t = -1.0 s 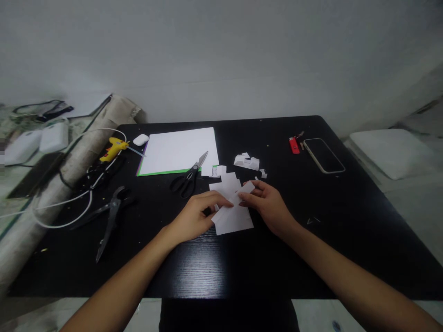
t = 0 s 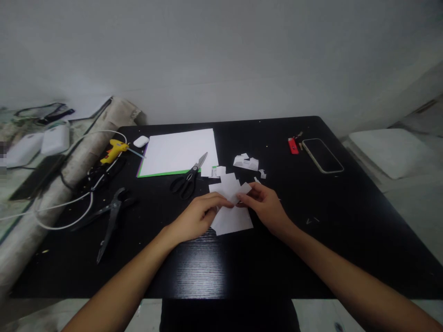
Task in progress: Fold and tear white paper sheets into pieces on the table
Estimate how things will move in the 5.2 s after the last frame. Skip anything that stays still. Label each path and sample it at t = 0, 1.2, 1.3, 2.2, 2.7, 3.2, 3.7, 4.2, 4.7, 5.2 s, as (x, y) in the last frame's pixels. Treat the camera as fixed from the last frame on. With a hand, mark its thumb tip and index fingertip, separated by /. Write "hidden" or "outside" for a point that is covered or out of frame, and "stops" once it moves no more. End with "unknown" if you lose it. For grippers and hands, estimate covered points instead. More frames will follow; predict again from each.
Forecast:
narrow white paper strip: (232, 204) (233, 203) (233, 202) (228, 217) (216, 192) (228, 197) hidden hidden hidden hidden
stack of white paper strips: (228, 184) (228, 184) (228, 184) (228, 184) (230, 192) (233, 199) (239, 180) (244, 177) (250, 171) (250, 171)
small white paper rectangle: (233, 214) (233, 214) (233, 214) (233, 214) (233, 214) (225, 218) (229, 209) (231, 212) (230, 208) (229, 194)
left hand: (216, 209)/(234, 207) (227, 210)/(226, 213) (228, 212)/(227, 215) (226, 216)/(232, 215) (211, 193)/(219, 188) (222, 206)/(233, 199) (218, 203)/(217, 182) (215, 199)/(219, 188) (211, 184)/(210, 182) (212, 184)/(211, 197)
right hand: (236, 195)/(239, 192) (239, 192)/(241, 189) (239, 192)/(241, 190) (232, 202)/(236, 195) (231, 210)/(233, 184) (226, 215)/(226, 188) (241, 198)/(235, 185) (247, 193)/(239, 183) (237, 194)/(238, 185) (237, 189)/(242, 193)

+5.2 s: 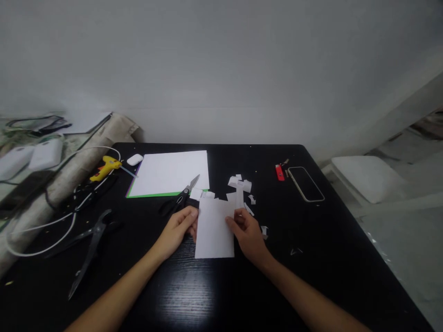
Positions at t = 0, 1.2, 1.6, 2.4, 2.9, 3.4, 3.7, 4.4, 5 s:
small white paper rectangle: (215, 228) (216, 225) (214, 222) (212, 228) (211, 233) (212, 239) stops
large white paper sheet: (170, 172) (170, 172) (174, 172) (176, 172) (180, 170) (206, 143) (253, 175) (215, 227) (213, 225)
left hand: (201, 212)/(200, 225) (165, 193)/(167, 190) (161, 190)/(146, 177) (161, 190)/(149, 178) (159, 182)/(157, 185) (159, 183)/(161, 182) (202, 217)/(203, 206) (192, 212)/(193, 210) (191, 211)/(193, 196)
right hand: (225, 217)/(230, 221) (228, 219)/(237, 204) (228, 219)/(236, 201) (224, 222)/(228, 202) (224, 225)/(224, 204) (218, 222)/(225, 201) (227, 193)/(227, 188) (232, 208)/(233, 206) (233, 216)/(233, 208)

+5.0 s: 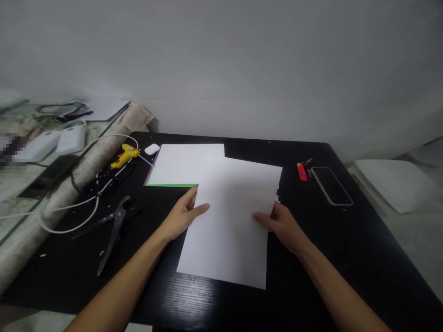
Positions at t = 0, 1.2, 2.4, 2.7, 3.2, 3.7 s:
large white paper sheet: (230, 219) (226, 285) (232, 240) (233, 241) (236, 248) (238, 244)
left hand: (210, 204)/(211, 188) (217, 219)/(219, 223) (217, 207)/(213, 219) (217, 206)/(215, 220) (222, 211)/(220, 225) (223, 211)/(220, 224)
right hand: (254, 213)/(252, 205) (238, 255)/(222, 230) (242, 225)/(238, 206) (241, 227)/(239, 205) (245, 219)/(242, 202) (244, 218)/(243, 202)

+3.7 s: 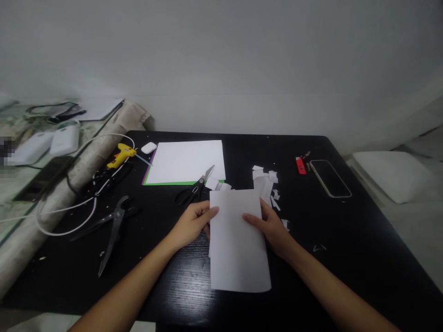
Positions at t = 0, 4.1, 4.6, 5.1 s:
large white paper sheet: (238, 240) (247, 235) (242, 255) (244, 263)
left hand: (222, 208)/(220, 220) (223, 214)/(230, 211) (226, 217)/(219, 203) (226, 218)/(223, 206)
right hand: (244, 213)/(242, 198) (255, 195)/(246, 197) (245, 207)/(244, 203) (242, 215)/(244, 203)

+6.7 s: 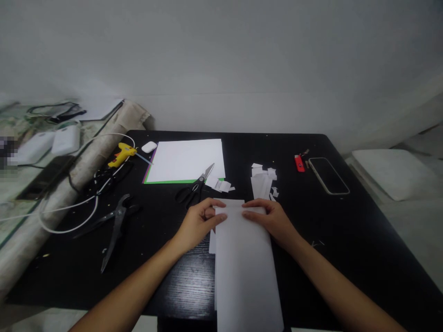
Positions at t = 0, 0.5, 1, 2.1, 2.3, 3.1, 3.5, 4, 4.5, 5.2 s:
large white paper sheet: (245, 265) (232, 264) (242, 259) (241, 257) (244, 256) (241, 248) (240, 248) (235, 233) (233, 225) (224, 211)
left hand: (226, 214)/(225, 208) (232, 206)/(231, 199) (232, 200)/(243, 181) (230, 213)/(240, 194) (228, 212)/(234, 196) (228, 208)/(232, 194) (228, 206)/(231, 192) (227, 198)/(232, 183) (227, 192)/(230, 181) (227, 177)/(226, 168)
right hand: (242, 212)/(242, 207) (234, 204)/(232, 201) (241, 191)/(240, 187) (239, 205)/(240, 201) (238, 203)/(238, 202) (238, 199)/(239, 200) (237, 198)/(239, 200) (237, 192)/(239, 194) (238, 187)/(235, 190) (242, 174)/(240, 174)

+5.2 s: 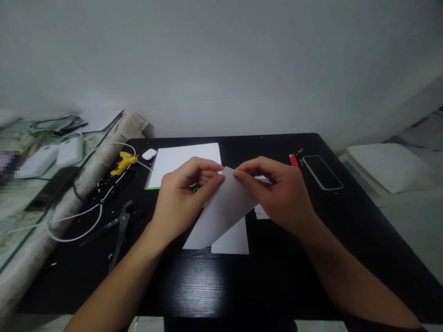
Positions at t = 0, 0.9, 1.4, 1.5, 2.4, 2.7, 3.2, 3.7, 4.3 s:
large white paper sheet: (221, 208) (224, 202) (225, 199) (225, 199) (224, 201) (224, 201) (224, 201) (219, 211) (226, 226)
left hand: (222, 177)/(222, 170) (223, 178)/(226, 165) (222, 177)/(230, 165) (222, 177)/(230, 165) (222, 178)/(229, 167) (222, 178)/(229, 167) (222, 178)/(227, 167) (222, 173)/(223, 178) (224, 187)/(225, 176)
right hand: (236, 174)/(235, 175) (240, 171)/(234, 165) (241, 173)/(233, 166) (241, 172)/(233, 165) (242, 172)/(233, 165) (241, 172)/(233, 166) (241, 172)/(232, 166) (239, 175)/(229, 171) (234, 188)/(229, 183)

